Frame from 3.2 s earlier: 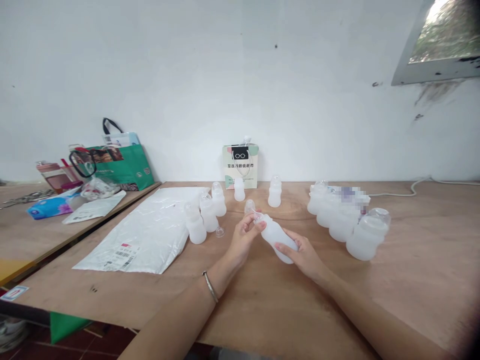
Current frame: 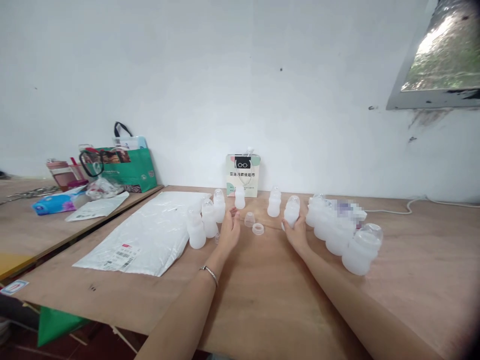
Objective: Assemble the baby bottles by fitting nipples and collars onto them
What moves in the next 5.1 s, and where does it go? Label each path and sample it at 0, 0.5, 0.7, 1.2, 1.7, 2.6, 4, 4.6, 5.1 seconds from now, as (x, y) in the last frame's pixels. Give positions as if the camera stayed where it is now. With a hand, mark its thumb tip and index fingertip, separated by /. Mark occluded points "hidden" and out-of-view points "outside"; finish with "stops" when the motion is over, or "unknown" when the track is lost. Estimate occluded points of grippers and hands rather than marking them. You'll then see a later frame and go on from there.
white screw collar ring: (258, 229) (258, 229) (258, 229) (259, 244) (266, 242) (271, 235) (269, 243) (270, 242) (270, 238)
clear silicone nipple: (217, 238) hidden hidden hidden (220, 225) (267, 235) (268, 243) (269, 242) (269, 238)
left hand: (237, 212)/(236, 208) (237, 214)/(239, 214) (233, 224)/(234, 228) (219, 239)/(225, 240) (223, 233)/(229, 229) (270, 241)/(272, 237) (273, 241)/(272, 239) (272, 239)/(275, 239) (269, 236)/(272, 229)
right hand: (283, 219)/(295, 211) (287, 213)/(297, 211) (267, 224)/(268, 221) (256, 248)/(258, 249) (270, 238)/(266, 236) (273, 234)/(269, 232) (267, 244)/(270, 242) (268, 242)/(271, 241) (271, 241)/(271, 238)

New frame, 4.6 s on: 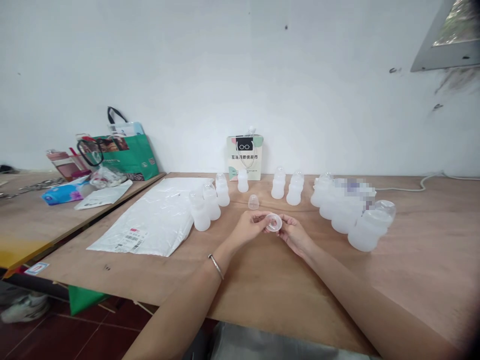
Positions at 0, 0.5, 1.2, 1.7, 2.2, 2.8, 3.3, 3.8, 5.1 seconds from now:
white screw collar ring: (274, 222) (274, 218) (277, 224) (272, 215) (268, 215) (276, 216) (278, 221) (275, 220) (281, 212)
clear silicone nipple: (273, 222) (273, 218) (277, 223) (280, 221) (269, 216) (277, 218) (279, 223) (278, 223) (286, 208)
clear bottle cap: (253, 202) (253, 202) (253, 202) (253, 202) (253, 202) (255, 202) (262, 210) stops
frosted baby bottle: (243, 181) (243, 181) (243, 181) (243, 181) (243, 181) (243, 181) (243, 181) (242, 175) (269, 228)
left hand: (276, 219)/(280, 219) (273, 216)/(276, 210) (274, 217)/(281, 214) (269, 209)/(275, 213) (266, 211)/(270, 212) (258, 205)/(255, 192) (256, 195)/(250, 191) (247, 178)/(242, 176) (272, 227)/(274, 226)
right hand: (272, 222)/(275, 222) (275, 221)/(275, 219) (273, 220)/(274, 220) (276, 216)/(281, 220) (275, 212)/(268, 216) (276, 213)/(271, 213) (273, 218)/(271, 214) (277, 212)/(271, 210) (282, 211)/(283, 209)

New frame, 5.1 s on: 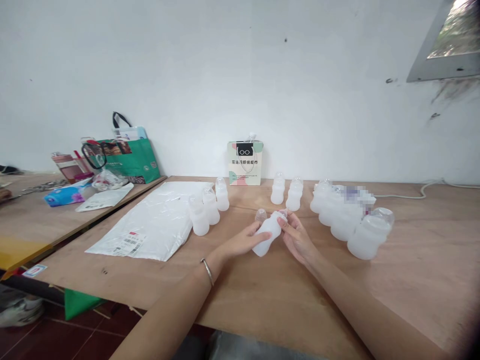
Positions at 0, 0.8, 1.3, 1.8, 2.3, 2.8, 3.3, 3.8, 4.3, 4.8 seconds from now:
white screw collar ring: (280, 218) (265, 206) (277, 218) (282, 217) (299, 213) (272, 213) (268, 217) (267, 222) (271, 211) (248, 185)
clear silicone nipple: (285, 214) (268, 201) (283, 212) (289, 213) (302, 207) (268, 206) (263, 212) (261, 218) (269, 205) (248, 180)
clear bottle cap: (260, 215) (260, 215) (260, 215) (260, 215) (261, 215) (255, 202) (264, 213) (262, 219) (270, 207) (248, 181)
frosted baby bottle: (267, 234) (258, 220) (265, 232) (271, 226) (291, 229) (278, 225) (275, 228) (274, 232) (275, 221) (250, 195)
left hand: (271, 233)/(272, 232) (261, 220)/(261, 217) (272, 236)/(273, 227) (276, 236)/(270, 219) (264, 217)/(260, 202) (259, 202)/(252, 192) (273, 215)/(269, 207) (270, 214)/(271, 218) (284, 227)/(274, 204) (259, 197)/(252, 192)
right hand: (280, 218)/(281, 215) (294, 208)/(278, 204) (282, 216)/(275, 215) (283, 216)/(280, 213) (290, 211)/(294, 209) (270, 228)/(277, 213) (270, 236)/(271, 219) (268, 240)/(269, 221) (269, 231)/(275, 218) (267, 231)/(279, 215)

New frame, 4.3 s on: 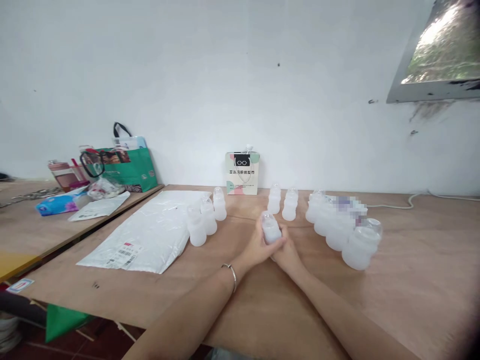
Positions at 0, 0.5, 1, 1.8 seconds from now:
white screw collar ring: (268, 222) (245, 196) (251, 191) (250, 192)
clear silicone nipple: (265, 216) (245, 191) (251, 185) (250, 186)
clear bottle cap: (266, 218) (245, 192) (251, 186) (250, 188)
frosted baby bottle: (271, 232) (247, 206) (251, 199) (250, 202)
left hand: (280, 237)/(270, 215) (256, 207)/(249, 202) (258, 201)/(249, 198) (196, 205)/(191, 202)

